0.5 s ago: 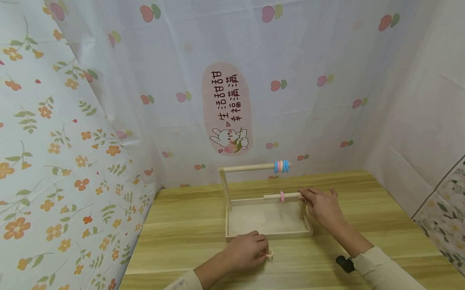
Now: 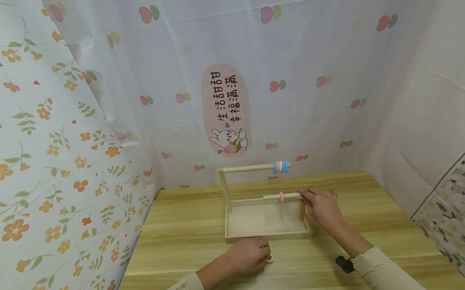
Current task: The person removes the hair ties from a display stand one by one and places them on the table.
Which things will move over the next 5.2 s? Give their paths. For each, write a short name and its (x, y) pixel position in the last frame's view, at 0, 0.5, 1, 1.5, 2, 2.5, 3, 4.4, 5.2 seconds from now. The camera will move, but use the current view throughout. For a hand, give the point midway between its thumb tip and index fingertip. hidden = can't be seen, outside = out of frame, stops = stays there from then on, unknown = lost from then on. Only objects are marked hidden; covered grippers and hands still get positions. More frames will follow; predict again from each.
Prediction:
left hand: (269, 260) (270, 262) (272, 261) (272, 247) (270, 230) (264, 215) (262, 204) (278, 199) (287, 199)

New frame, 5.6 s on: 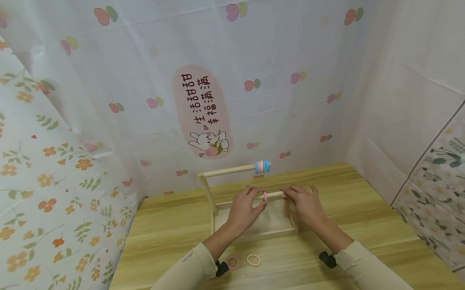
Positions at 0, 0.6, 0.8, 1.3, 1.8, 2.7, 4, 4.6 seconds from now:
pink hair tie: (265, 197) (262, 197) (260, 197) (253, 197) (249, 198) (240, 202) (245, 222) (254, 231)
left hand: (269, 197) (266, 198) (264, 198) (257, 198) (252, 197) (244, 204) (250, 226) (258, 235)

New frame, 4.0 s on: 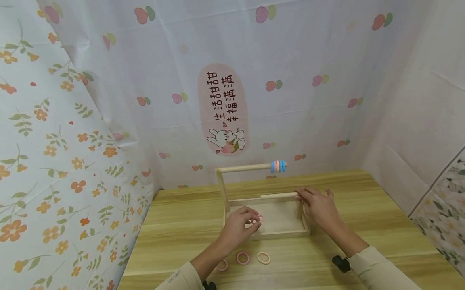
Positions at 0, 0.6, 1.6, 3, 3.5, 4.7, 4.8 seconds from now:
pink hair tie: (259, 219) (267, 229) (279, 243) (283, 255) stops
left hand: (263, 224) (271, 234) (282, 248) (290, 258) (291, 260) (291, 257) (291, 255)

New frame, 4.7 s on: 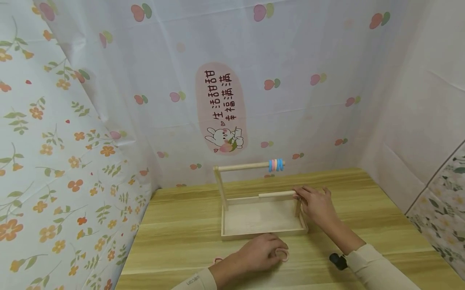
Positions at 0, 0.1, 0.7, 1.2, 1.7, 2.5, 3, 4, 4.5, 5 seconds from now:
left hand: (288, 255) (289, 253) (274, 235) (252, 213) (225, 194) (219, 167) stops
right hand: (299, 194) (299, 193) (299, 193) (299, 194) (299, 194) (299, 194) (299, 193) (296, 183) (291, 167) (285, 164)

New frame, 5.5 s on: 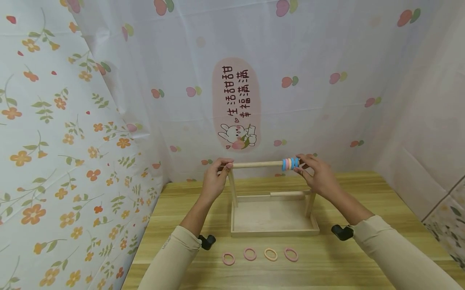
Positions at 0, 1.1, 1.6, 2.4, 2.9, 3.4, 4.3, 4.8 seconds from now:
blue hair tie: (296, 163) (315, 181) (312, 199) (309, 230) (310, 248) stops
right hand: (299, 163) (315, 183) (310, 201) (308, 231) (308, 251) (308, 256) (319, 215) (317, 179)

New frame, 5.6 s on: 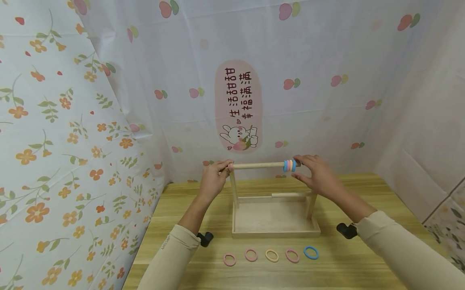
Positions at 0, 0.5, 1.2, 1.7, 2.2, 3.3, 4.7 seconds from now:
blue hair tie: (294, 165) (295, 165) (302, 165) (308, 172) (303, 185) (282, 209) (256, 249)
right hand: (296, 167) (296, 167) (304, 167) (310, 176) (305, 186) (283, 210) (256, 252)

